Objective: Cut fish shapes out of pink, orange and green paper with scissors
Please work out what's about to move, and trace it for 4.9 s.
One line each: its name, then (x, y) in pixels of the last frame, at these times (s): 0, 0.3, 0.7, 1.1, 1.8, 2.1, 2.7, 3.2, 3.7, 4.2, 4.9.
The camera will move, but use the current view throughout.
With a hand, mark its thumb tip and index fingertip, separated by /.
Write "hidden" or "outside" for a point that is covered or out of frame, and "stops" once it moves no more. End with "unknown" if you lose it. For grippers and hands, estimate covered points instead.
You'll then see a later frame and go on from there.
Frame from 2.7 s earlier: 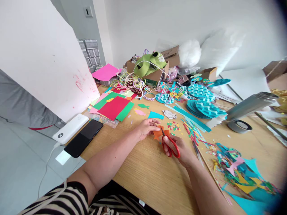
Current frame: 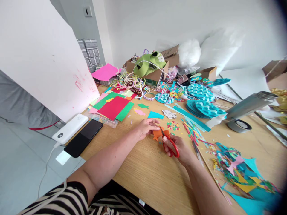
red-handled scissors: (169, 142) (168, 142) (169, 142) (169, 142) (169, 142) (170, 142) (171, 140) (183, 134) (173, 127) (179, 127) (169, 125)
orange paper fish piece: (157, 133) (157, 133) (157, 133) (156, 133) (157, 133) (158, 131) (159, 129) (157, 124) stops
right hand: (161, 139)/(165, 148) (161, 139)/(165, 148) (160, 139)/(165, 148) (161, 139)/(165, 147) (161, 139)/(166, 147) (161, 137)/(166, 144) (160, 137)/(168, 143) (177, 128)/(183, 132) (172, 128)/(175, 129) (176, 128)/(178, 130) (171, 127)/(172, 123)

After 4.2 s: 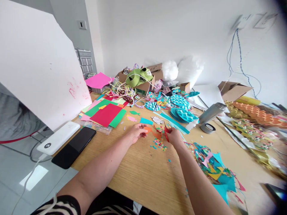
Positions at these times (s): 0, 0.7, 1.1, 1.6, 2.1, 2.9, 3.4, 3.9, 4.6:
red-handled scissors: (166, 131) (158, 130) (182, 139) (190, 142) (166, 141) (162, 145) stops
orange paper fish piece: (148, 129) (148, 129) (147, 129) (151, 133) (153, 135) (152, 127) stops
orange paper offcut: (157, 135) (157, 136) (172, 143) (186, 153) (201, 163) stops
left hand: (148, 132)/(147, 127) (149, 132)/(147, 127) (148, 131)/(147, 127) (152, 136)/(151, 130) (157, 139)/(155, 133) (157, 132)/(155, 132) stops
right hand: (164, 132)/(166, 134) (160, 132)/(160, 128) (179, 137)/(181, 135) (178, 138)/(185, 138) (158, 137)/(162, 139) (157, 137)/(156, 144) (155, 139)/(156, 146) (153, 140)/(156, 147) (156, 139)/(156, 146)

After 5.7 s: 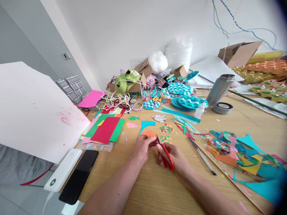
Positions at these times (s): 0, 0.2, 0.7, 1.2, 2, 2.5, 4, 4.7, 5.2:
left hand: (157, 137)/(156, 137) (157, 138)/(156, 137) (158, 138)/(156, 137) (158, 138)/(156, 137) (157, 138)/(156, 137) (157, 138)/(156, 138) (158, 137)/(156, 138) (154, 134)/(153, 135) (150, 135)/(148, 136)
right hand: (155, 145)/(161, 153) (156, 145)/(161, 152) (155, 145)/(161, 152) (155, 146)/(161, 152) (155, 145)/(161, 152) (155, 145)/(161, 152) (156, 145)/(161, 152) (156, 145)/(161, 154) (155, 153)/(164, 161)

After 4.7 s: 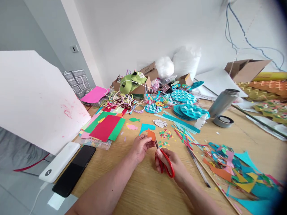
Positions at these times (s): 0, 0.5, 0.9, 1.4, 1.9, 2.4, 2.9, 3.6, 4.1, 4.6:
orange paper fish piece: (151, 135) (149, 136) (152, 140) stops
left hand: (154, 137)/(152, 138) (150, 138)/(147, 138) (153, 144)/(147, 143) stops
right hand: (155, 149)/(159, 159) (154, 156)/(160, 166) (152, 160)/(161, 166) (151, 162)/(161, 167) stops

